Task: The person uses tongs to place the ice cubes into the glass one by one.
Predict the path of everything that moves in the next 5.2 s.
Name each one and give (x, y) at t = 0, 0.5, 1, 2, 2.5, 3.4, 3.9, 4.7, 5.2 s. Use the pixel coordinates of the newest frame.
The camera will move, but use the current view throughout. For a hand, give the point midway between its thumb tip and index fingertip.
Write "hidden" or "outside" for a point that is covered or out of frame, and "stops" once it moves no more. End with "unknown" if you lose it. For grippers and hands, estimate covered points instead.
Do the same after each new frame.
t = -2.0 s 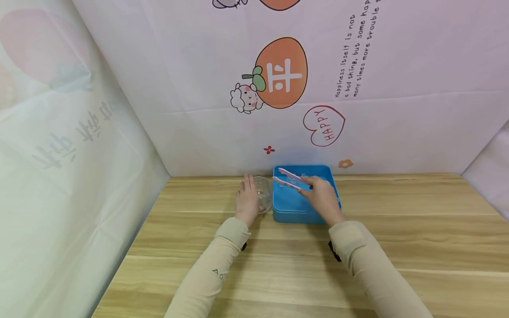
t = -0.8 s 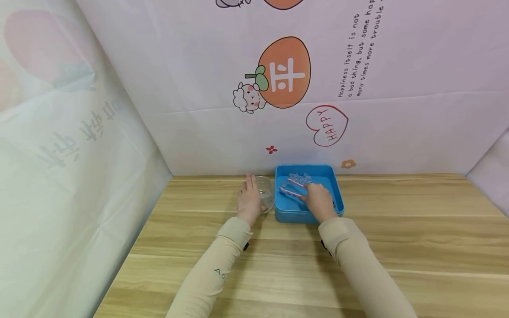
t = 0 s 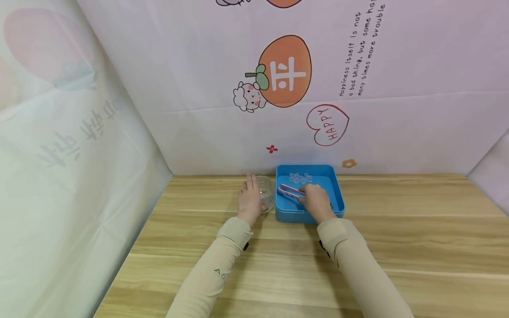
pink tongs: (295, 193) (296, 193) (303, 187) (296, 175) (286, 183) (283, 190) (281, 189) (306, 178) (311, 183)
clear ice cube: (281, 188) (282, 188) (290, 183) (279, 167) (268, 176) (266, 186) hidden hidden hidden
right hand: (303, 195) (305, 195) (314, 191) (309, 180) (298, 187) (295, 193) (295, 193) (317, 181) (322, 186)

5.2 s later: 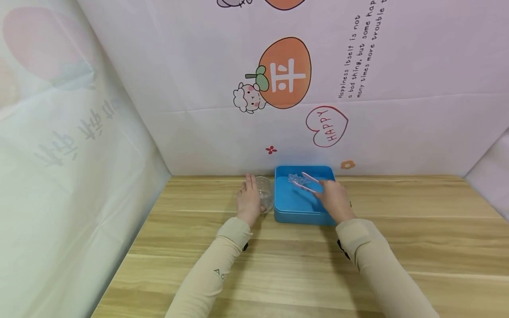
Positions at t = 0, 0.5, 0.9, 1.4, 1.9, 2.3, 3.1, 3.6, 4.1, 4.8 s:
pink tongs: (310, 185) (310, 188) (309, 188) (306, 191) (305, 192) (307, 192) (304, 181) (293, 184) (284, 190) (283, 190)
clear ice cube: hidden (299, 182) (299, 182) (294, 186) (292, 188) (294, 187) (290, 174) (274, 178) (265, 186) (265, 186)
right hand: (321, 187) (321, 191) (320, 191) (316, 194) (315, 195) (316, 195) (316, 186) (304, 189) (295, 194) (294, 194)

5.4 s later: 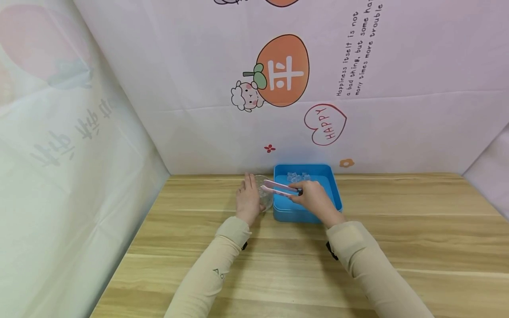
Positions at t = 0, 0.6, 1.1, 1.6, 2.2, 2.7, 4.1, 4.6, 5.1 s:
pink tongs: (282, 189) (281, 188) (294, 178) (309, 181) (313, 185) (313, 185) (307, 188) (310, 185) (311, 178)
clear ice cube: (307, 178) (307, 178) (307, 178) (307, 178) (307, 178) (307, 178) (296, 181) (299, 177) (296, 171)
right hand: (293, 192) (292, 192) (306, 183) (321, 184) (324, 190) (323, 191) (318, 191) (320, 188) (323, 184)

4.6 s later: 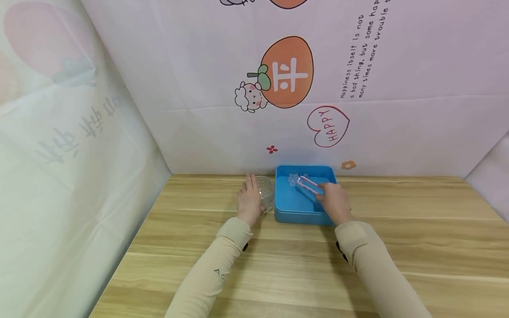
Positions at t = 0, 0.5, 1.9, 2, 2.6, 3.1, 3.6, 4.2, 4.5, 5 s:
pink tongs: (312, 186) (313, 180) (287, 191) stops
clear ice cube: (301, 178) (299, 172) (269, 185) (269, 185) (266, 185) (266, 185) hidden hidden hidden hidden
right hand: (322, 190) (325, 186) (297, 195) stops

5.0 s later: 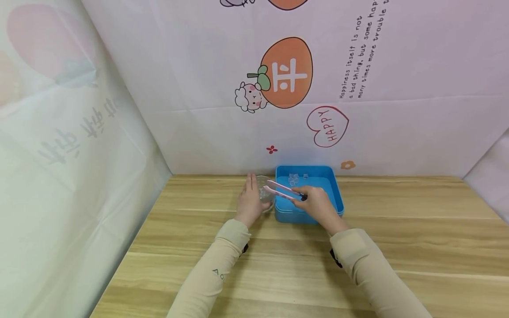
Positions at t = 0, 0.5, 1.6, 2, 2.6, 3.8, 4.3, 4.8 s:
pink tongs: (286, 192) (287, 190) (311, 180) (313, 181) (312, 182) (313, 182) (316, 176) (307, 175)
clear ice cube: (306, 176) (306, 176) (306, 176) (306, 176) (306, 176) (302, 177) (302, 169) (291, 166)
right hand: (296, 196) (297, 195) (320, 184) (322, 184) (322, 185) (324, 185) (327, 180) (318, 179)

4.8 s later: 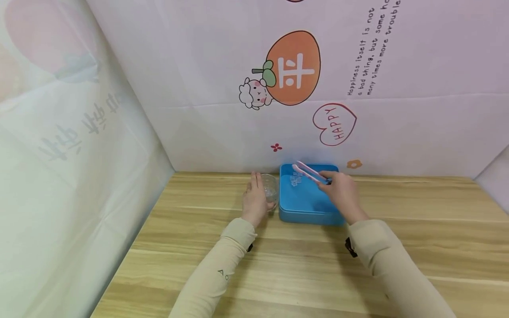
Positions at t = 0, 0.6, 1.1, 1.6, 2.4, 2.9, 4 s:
pink tongs: (312, 174) (291, 186) (288, 190) (288, 190) (287, 189) (297, 181) (303, 189)
clear ice cube: (296, 165) (272, 180) (269, 185) (269, 185) hidden hidden hidden
right hand: (324, 179) (303, 190) (300, 194) (299, 194) (298, 194) (309, 186) (315, 191)

